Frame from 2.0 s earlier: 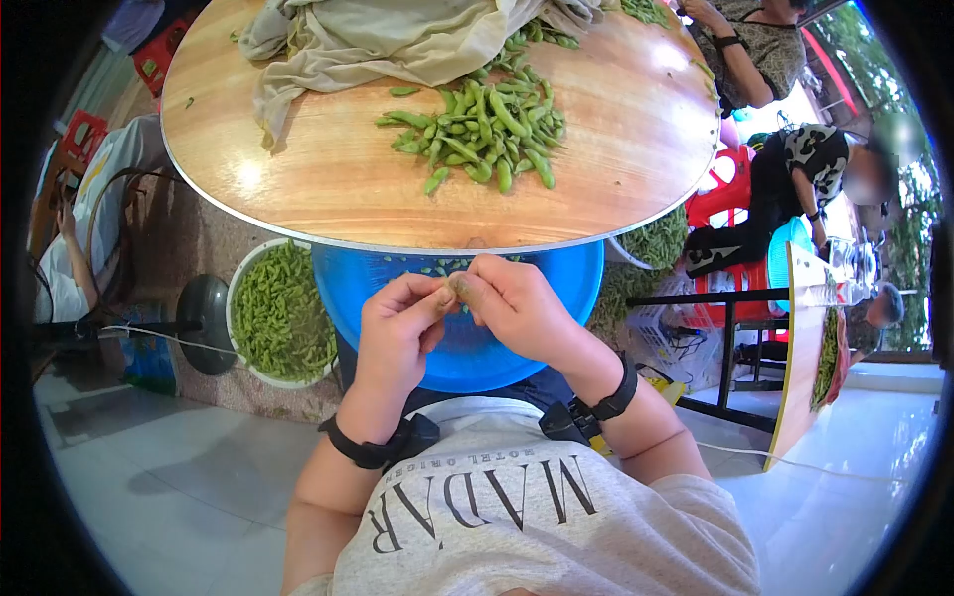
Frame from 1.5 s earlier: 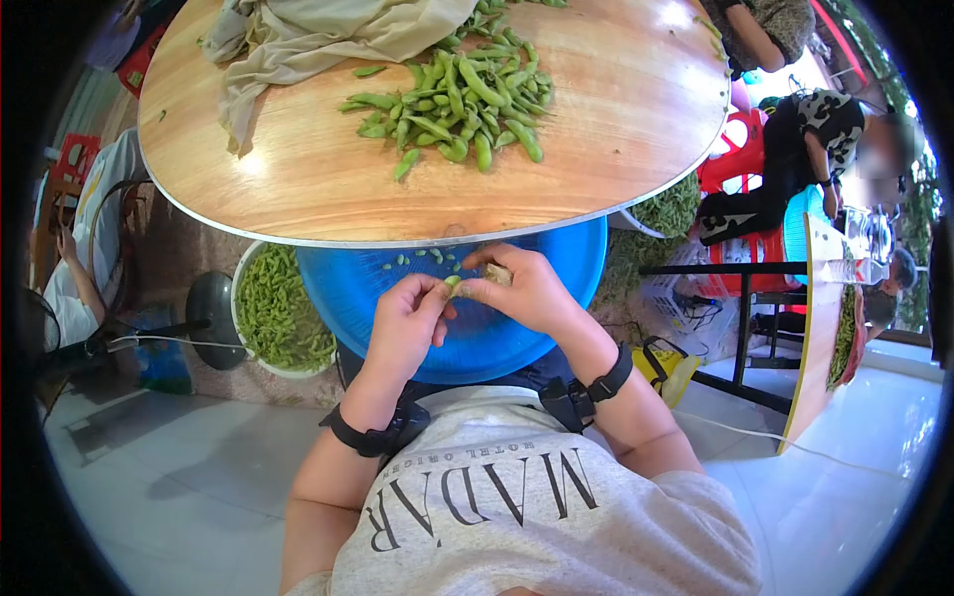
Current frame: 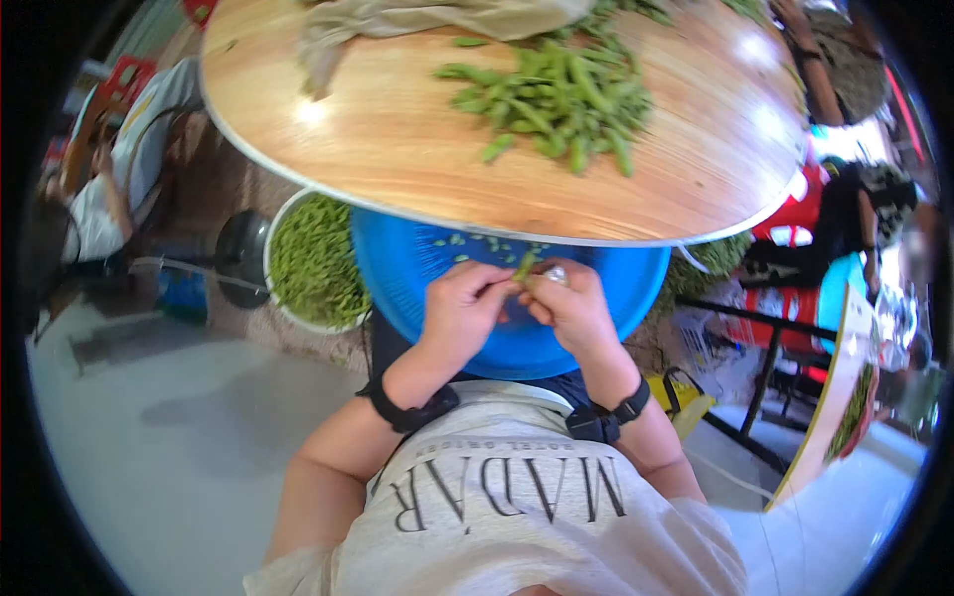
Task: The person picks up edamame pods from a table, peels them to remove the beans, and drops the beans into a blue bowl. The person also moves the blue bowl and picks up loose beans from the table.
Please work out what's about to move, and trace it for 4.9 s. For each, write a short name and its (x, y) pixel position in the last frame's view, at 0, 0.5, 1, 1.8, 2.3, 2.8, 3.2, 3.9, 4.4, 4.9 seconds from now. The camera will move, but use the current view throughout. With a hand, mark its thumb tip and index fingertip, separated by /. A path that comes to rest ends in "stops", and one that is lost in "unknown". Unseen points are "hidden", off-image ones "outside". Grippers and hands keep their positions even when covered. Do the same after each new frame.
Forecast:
green edamame pod: (523, 268) (504, 260) (485, 263) (495, 273) (514, 297) hidden hidden hidden hidden hidden
green edamame pod: (622, 153) (622, 153) (622, 153) (622, 153) (622, 153) (622, 173) (559, 279) hidden hidden hidden
green edamame pod: (496, 148) (496, 148) (496, 148) (496, 148) (496, 148) (496, 148) (496, 148) (482, 196) (472, 232) (517, 284)
left hand: (512, 283)/(513, 277) (493, 276)/(501, 275) (476, 277)/(477, 268) (480, 273)/(482, 279) (498, 301)/(498, 302) (384, 296)/(386, 263) (545, 299)/(552, 276) (381, 256)/(388, 237) (483, 247)/(495, 227) (512, 304)/(519, 289)
right hand: (526, 277)/(524, 280) (510, 269)/(508, 270) (484, 266)/(486, 251) (506, 285)/(512, 279) (529, 314)/(535, 293) (642, 189)/(650, 179) (617, 274)/(615, 260) (503, 159)/(511, 152) (563, 251)/(545, 251) (545, 257)/(538, 306)

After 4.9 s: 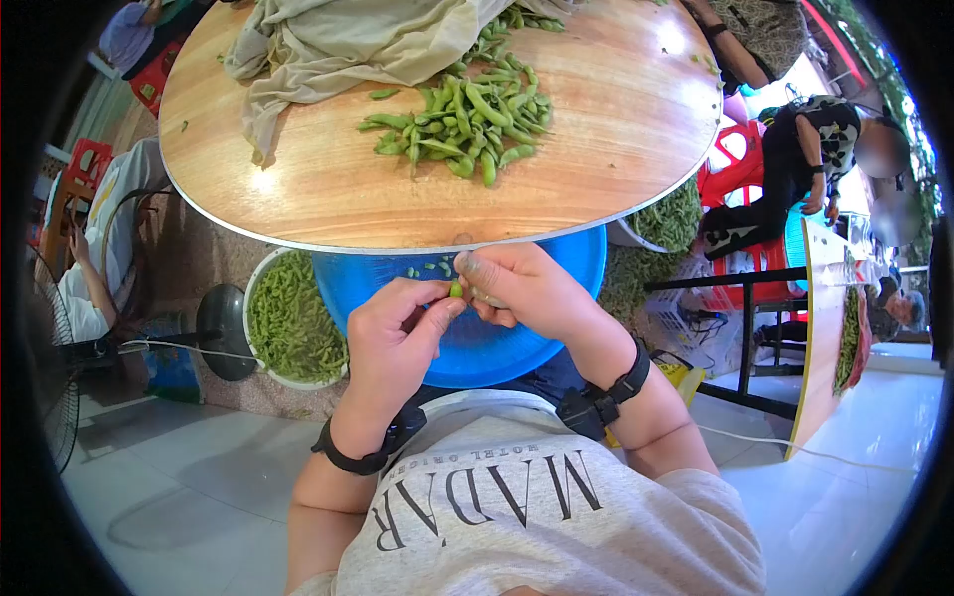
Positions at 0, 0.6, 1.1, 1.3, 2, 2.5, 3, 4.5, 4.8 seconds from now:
green edamame pod: (456, 291) (453, 297) (443, 289) (447, 304) (450, 310) hidden hidden hidden hidden
green edamame pod: hidden hidden hidden hidden hidden hidden (457, 238) (457, 302) (470, 304)
left hand: (448, 304)/(452, 290) (440, 305)/(443, 296) (433, 283)/(444, 289) (440, 296)/(448, 301) (443, 293)/(443, 305) (303, 309)/(291, 291) (439, 262)/(438, 230) (440, 292)/(452, 309) (457, 304)/(469, 317)
right hand: (462, 255)/(471, 301) (447, 274)/(463, 306) (442, 297)/(458, 302) (442, 308)/(451, 291) (459, 303)/(458, 294) (510, 128)/(504, 110) (495, 232)/(479, 210) (469, 302)/(476, 316) (468, 315)/(476, 302)

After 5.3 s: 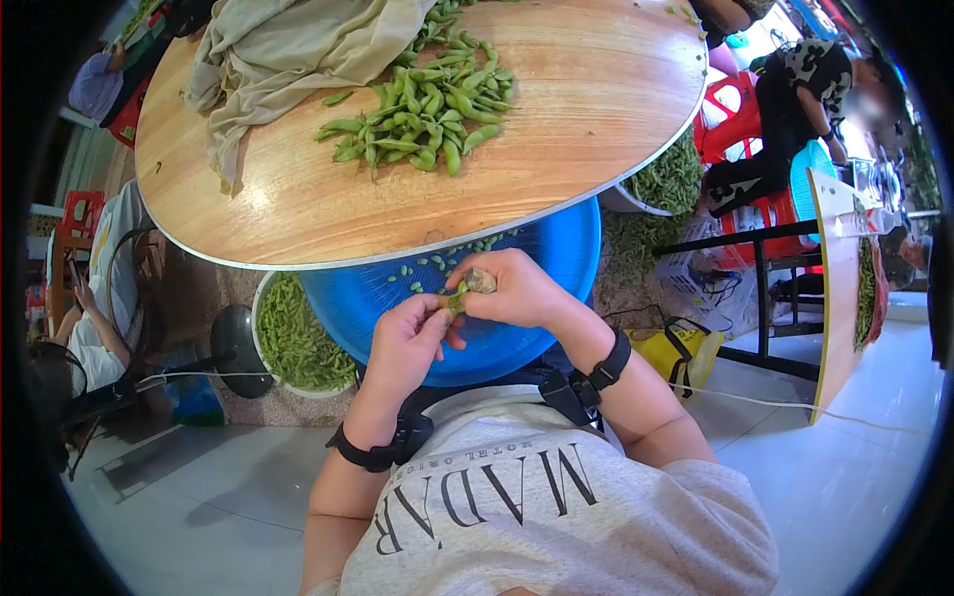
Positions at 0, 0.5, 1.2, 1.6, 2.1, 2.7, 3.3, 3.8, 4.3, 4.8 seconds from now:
green edamame pod: (481, 137) (481, 137) (481, 137) (456, 189) (450, 282) (428, 299) (430, 306) (432, 321) (314, 324) hidden
green edamame pod: (452, 156) (452, 156) (452, 156) (452, 156) (452, 156) (452, 156) (452, 156) (452, 156) (452, 156) (463, 201)
left hand: (447, 309)/(456, 312) (438, 306)/(441, 308) (285, 363)/(278, 351) (381, 265)/(412, 264) (448, 300)/(446, 277) (426, 311)/(424, 303) (417, 312)/(422, 285) (430, 322)/(418, 291) (306, 332)/(306, 316) (389, 271)/(391, 246)
right hand: (467, 299)/(458, 287) (466, 295)/(466, 275) (509, 166)/(504, 152) (486, 193)/(471, 178) (465, 246)/(463, 292) (425, 278)/(442, 308) (446, 299)/(447, 280) (445, 324)/(443, 311) (476, 229)/(487, 208) (495, 204)/(488, 182)

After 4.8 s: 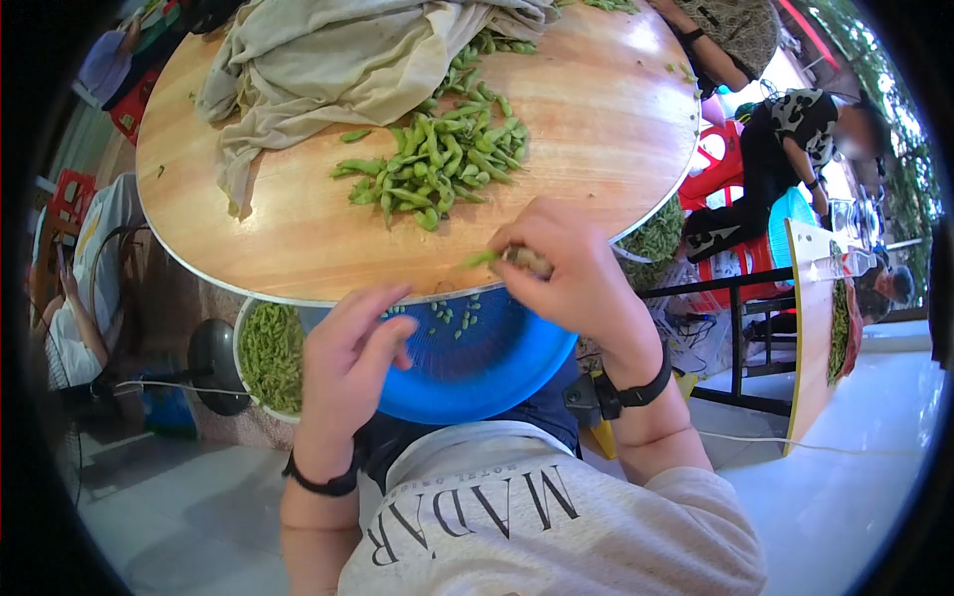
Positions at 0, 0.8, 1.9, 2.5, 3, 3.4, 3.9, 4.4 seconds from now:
green edamame pod: (481, 259) (452, 339) (454, 355) (394, 365) hidden hidden hidden hidden
green edamame pod: hidden hidden hidden hidden (420, 216) (413, 307) (434, 330) (436, 344)
left hand: (411, 320)/(413, 296) (450, 355)/(445, 342) (441, 354)/(443, 365) (388, 377)/(386, 366) (317, 334)/(312, 301) (408, 333)/(402, 311) (430, 347)/(428, 334) (412, 339)/(424, 342)
right hand: (512, 265)/(507, 246) (463, 329)/(462, 354) (449, 387)/(456, 349) (478, 362)/(471, 339) (430, 211)/(435, 204) (450, 275)/(440, 305) (442, 310)/(442, 338) (447, 338)/(453, 350)

